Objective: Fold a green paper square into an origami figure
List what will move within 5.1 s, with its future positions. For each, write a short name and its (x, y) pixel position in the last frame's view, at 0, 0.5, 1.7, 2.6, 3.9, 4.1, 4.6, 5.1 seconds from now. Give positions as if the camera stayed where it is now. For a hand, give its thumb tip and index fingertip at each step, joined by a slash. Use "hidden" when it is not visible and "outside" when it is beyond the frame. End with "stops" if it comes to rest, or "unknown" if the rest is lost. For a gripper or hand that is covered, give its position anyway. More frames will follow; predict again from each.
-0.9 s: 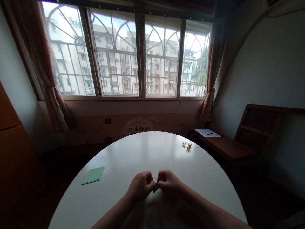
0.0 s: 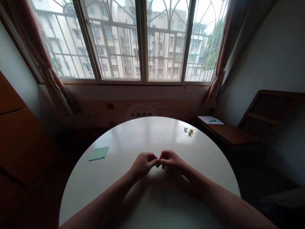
folded green origami paper: (159, 164) (157, 156) (157, 154) (157, 155) (156, 156) stops
left hand: (159, 160)/(159, 163) (155, 151)/(155, 154) (154, 154)/(156, 153) (155, 157)/(156, 156) stops
right hand: (158, 161)/(160, 162) (157, 157)/(157, 153) (159, 155)/(161, 151) (158, 158)/(162, 155) (156, 160)/(160, 156) stops

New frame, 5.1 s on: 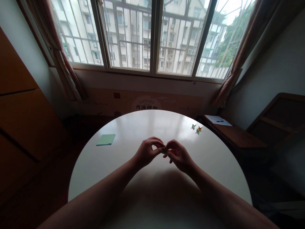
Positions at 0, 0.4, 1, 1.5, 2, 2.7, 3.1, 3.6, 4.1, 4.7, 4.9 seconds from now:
left hand: (164, 149)/(165, 149) (167, 149)/(167, 147) (167, 150)/(166, 143) (168, 150)/(168, 144) (168, 151)/(168, 144) (164, 149)/(168, 144) (162, 147)/(165, 142) (163, 145)/(164, 143) (165, 144)/(164, 143) (166, 145)/(161, 145) (165, 143)/(164, 145)
right hand: (164, 150)/(167, 149) (168, 148)/(168, 143) (168, 148)/(168, 146) (168, 147)/(169, 146) (168, 146)/(170, 146) (166, 147)/(170, 145) (165, 147)/(168, 143) stops

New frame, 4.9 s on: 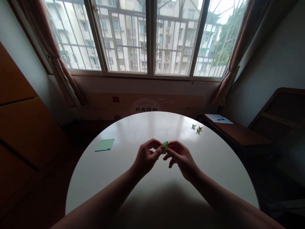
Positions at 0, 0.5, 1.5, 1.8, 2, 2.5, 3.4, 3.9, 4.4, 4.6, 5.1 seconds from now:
left hand: (165, 147)/(163, 148) (164, 150)/(160, 148) (165, 152)/(167, 143) (165, 151)/(166, 143) (164, 150)/(166, 144) (163, 151)/(167, 145) (165, 147)/(167, 146) (168, 150)/(165, 148) (166, 151)/(165, 147) stops

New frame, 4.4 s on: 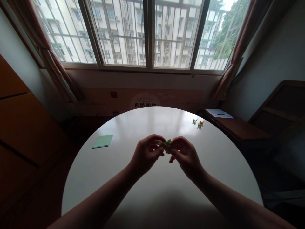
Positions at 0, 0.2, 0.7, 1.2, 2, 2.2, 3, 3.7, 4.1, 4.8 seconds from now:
left hand: (167, 148)/(165, 143) (168, 147)/(167, 139) (166, 147)/(166, 141) (163, 146)/(167, 141) (172, 149)/(169, 143) (170, 146)/(169, 146) (164, 140)/(162, 136) (164, 145)/(163, 144) (165, 145)/(164, 142) (166, 145)/(167, 147)

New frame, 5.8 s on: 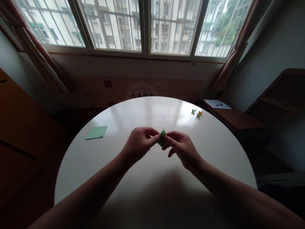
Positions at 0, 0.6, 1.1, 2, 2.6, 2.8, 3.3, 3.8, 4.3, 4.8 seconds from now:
folded green origami paper: (162, 139) (158, 142) (159, 144) (162, 140) (163, 137) (164, 137) (164, 138) (163, 136) stops
left hand: (162, 136)/(162, 138) (161, 135)/(162, 137) (161, 134)/(161, 137) (163, 137)/(162, 137) (159, 133)/(159, 136) (163, 135)/(162, 133) (163, 134)/(163, 137) (165, 136)/(163, 137) (162, 132)/(161, 137) (159, 129)/(158, 134)
right hand: (162, 137)/(161, 139) (160, 141)/(158, 141) (159, 141)/(157, 142) (160, 143)/(165, 139) (163, 139)/(167, 136) (163, 139)/(167, 138) (163, 139)/(165, 133) (163, 137)/(161, 139) (163, 137)/(162, 139) (164, 137)/(164, 140)

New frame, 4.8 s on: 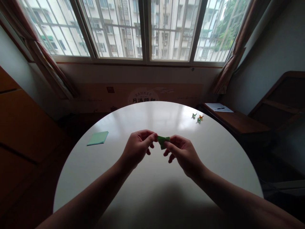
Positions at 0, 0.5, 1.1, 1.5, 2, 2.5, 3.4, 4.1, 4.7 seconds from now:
folded green origami paper: (163, 141) (163, 140) (164, 143) (165, 142) (162, 141) (163, 144) (162, 147) (163, 149) (163, 151)
left hand: (158, 135)/(158, 140) (149, 128)/(150, 134) (160, 142)/(158, 144) (162, 143)/(161, 146) (160, 144)/(161, 144) (164, 146)/(164, 146) (164, 148)/(164, 150) (163, 152)/(164, 153) (163, 153)/(164, 155)

